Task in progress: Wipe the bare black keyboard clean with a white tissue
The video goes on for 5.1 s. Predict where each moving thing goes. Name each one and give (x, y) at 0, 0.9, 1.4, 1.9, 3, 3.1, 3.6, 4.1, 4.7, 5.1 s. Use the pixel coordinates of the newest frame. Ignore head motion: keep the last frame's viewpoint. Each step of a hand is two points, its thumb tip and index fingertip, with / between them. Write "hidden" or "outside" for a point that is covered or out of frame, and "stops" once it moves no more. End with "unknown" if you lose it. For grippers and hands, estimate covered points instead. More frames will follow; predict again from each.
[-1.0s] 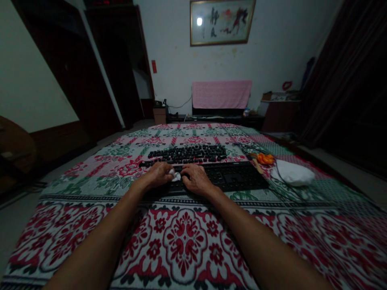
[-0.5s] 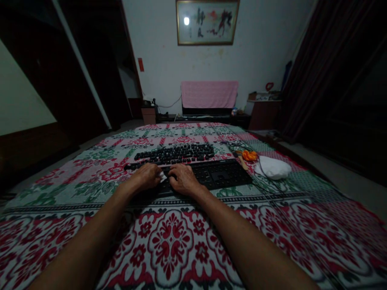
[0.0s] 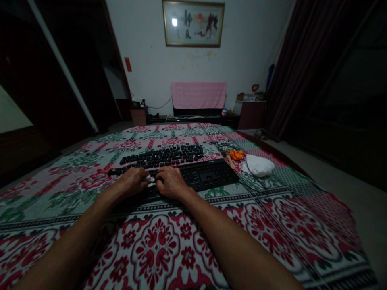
small crumpled white tissue: (151, 180) (141, 175) (141, 180) (144, 177) (151, 169) (150, 169) (146, 172) (149, 176) stops
left hand: (146, 181)/(144, 184) (139, 178)/(142, 177) (137, 181)/(139, 183) (141, 177)/(146, 173) (153, 172)/(153, 168) (152, 172)/(151, 169) (146, 172)/(147, 170) (144, 178)/(151, 176) stops
right hand: (159, 182)/(156, 180) (159, 182)/(156, 180) (159, 182)/(156, 180) (159, 182)/(156, 179) (156, 174)/(154, 176) (156, 177)/(151, 176) (158, 183)/(155, 177) stops

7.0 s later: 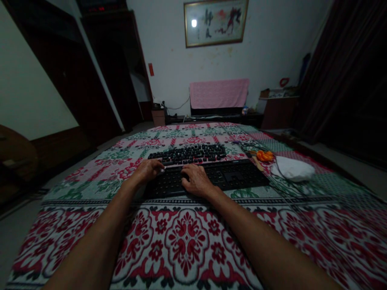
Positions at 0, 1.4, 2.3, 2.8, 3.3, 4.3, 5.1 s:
small crumpled white tissue: (162, 170) hidden (156, 163) (156, 166) (156, 168) (166, 163) (164, 172)
left hand: (159, 169)/(165, 168) (167, 168)/(173, 167) (153, 165)/(159, 161) (150, 168)/(156, 165) (151, 169)/(158, 168) (161, 164)/(166, 160) (161, 171)/(163, 170)

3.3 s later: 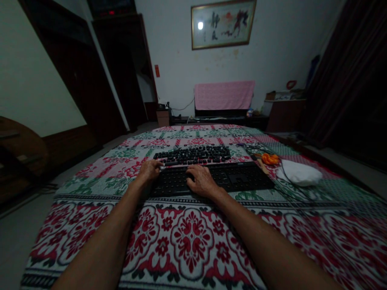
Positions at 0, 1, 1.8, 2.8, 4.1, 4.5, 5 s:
small crumpled white tissue: (161, 168) (171, 163) (169, 172) (164, 171) (175, 173) (177, 180) (161, 174)
left hand: (157, 169)/(164, 167) (167, 164)/(171, 160) (167, 171)/(169, 169) (165, 171)/(167, 170) (170, 165)/(170, 166) (158, 173)/(159, 170) (158, 173)/(161, 169)
right hand: (189, 179)/(186, 174) (189, 179)/(186, 174) (189, 179)/(186, 174) (181, 183)/(180, 174) (180, 175)/(177, 170) (180, 182)/(179, 180) (164, 174)/(163, 173)

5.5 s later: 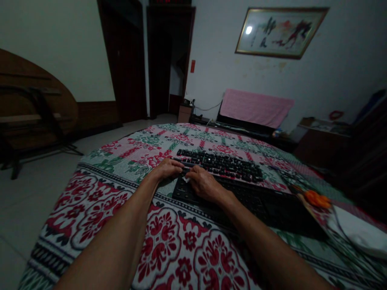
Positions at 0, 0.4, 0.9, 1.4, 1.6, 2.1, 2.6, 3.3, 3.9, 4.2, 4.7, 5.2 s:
small crumpled white tissue: (186, 178) (185, 176) (181, 179) (180, 179) (182, 184) (182, 186) (181, 188) (185, 192) (188, 189) (184, 188) (195, 183) (196, 187)
right hand: (191, 180)/(186, 181) (189, 178)/(184, 175) (187, 181)/(180, 182) (186, 181)/(179, 182) (190, 181)/(180, 181) (189, 186)/(178, 185) (187, 188)/(177, 188) (190, 191)/(181, 192) (192, 187)/(186, 189) (191, 187)/(181, 187) (198, 184)/(190, 184) (198, 188)/(194, 188)

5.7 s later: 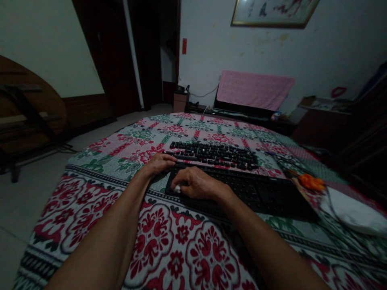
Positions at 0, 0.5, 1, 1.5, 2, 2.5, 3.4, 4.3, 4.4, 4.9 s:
small crumpled white tissue: (177, 188) (184, 190) (185, 190) (183, 190) (173, 188) (172, 183) (180, 182) (190, 177) (189, 183) (197, 183)
right hand: (183, 187)/(172, 190) (188, 188)/(179, 191) (189, 190)/(180, 192) (187, 190)/(179, 191) (178, 186)/(170, 187) (178, 180)/(170, 179) (183, 181)/(176, 182) (196, 176)/(188, 175) (195, 180)/(186, 179) (198, 183)/(192, 183)

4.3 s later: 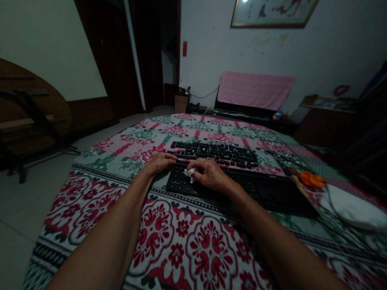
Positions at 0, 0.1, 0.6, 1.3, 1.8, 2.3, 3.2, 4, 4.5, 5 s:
small crumpled white tissue: (190, 174) (189, 180) (197, 180) (199, 182) (197, 185) (198, 183) (205, 189) (204, 190) (202, 188) (209, 190)
left hand: (176, 163)/(178, 161) (176, 163)/(178, 161) (176, 163)/(178, 161) (177, 163)/(177, 161) (176, 163)/(177, 161) (177, 163)/(177, 161) (177, 163)/(178, 161) (186, 163)/(186, 160) (186, 163)/(183, 158) (185, 163)/(181, 160)
right hand: (196, 173)/(188, 172) (195, 177)/(187, 176) (198, 180)/(192, 180) (201, 181)/(195, 183) (199, 185)/(193, 188) (200, 183)/(194, 184) (209, 191)/(202, 190) (211, 191)/(203, 187) (209, 189)/(203, 187) (216, 191)/(207, 188)

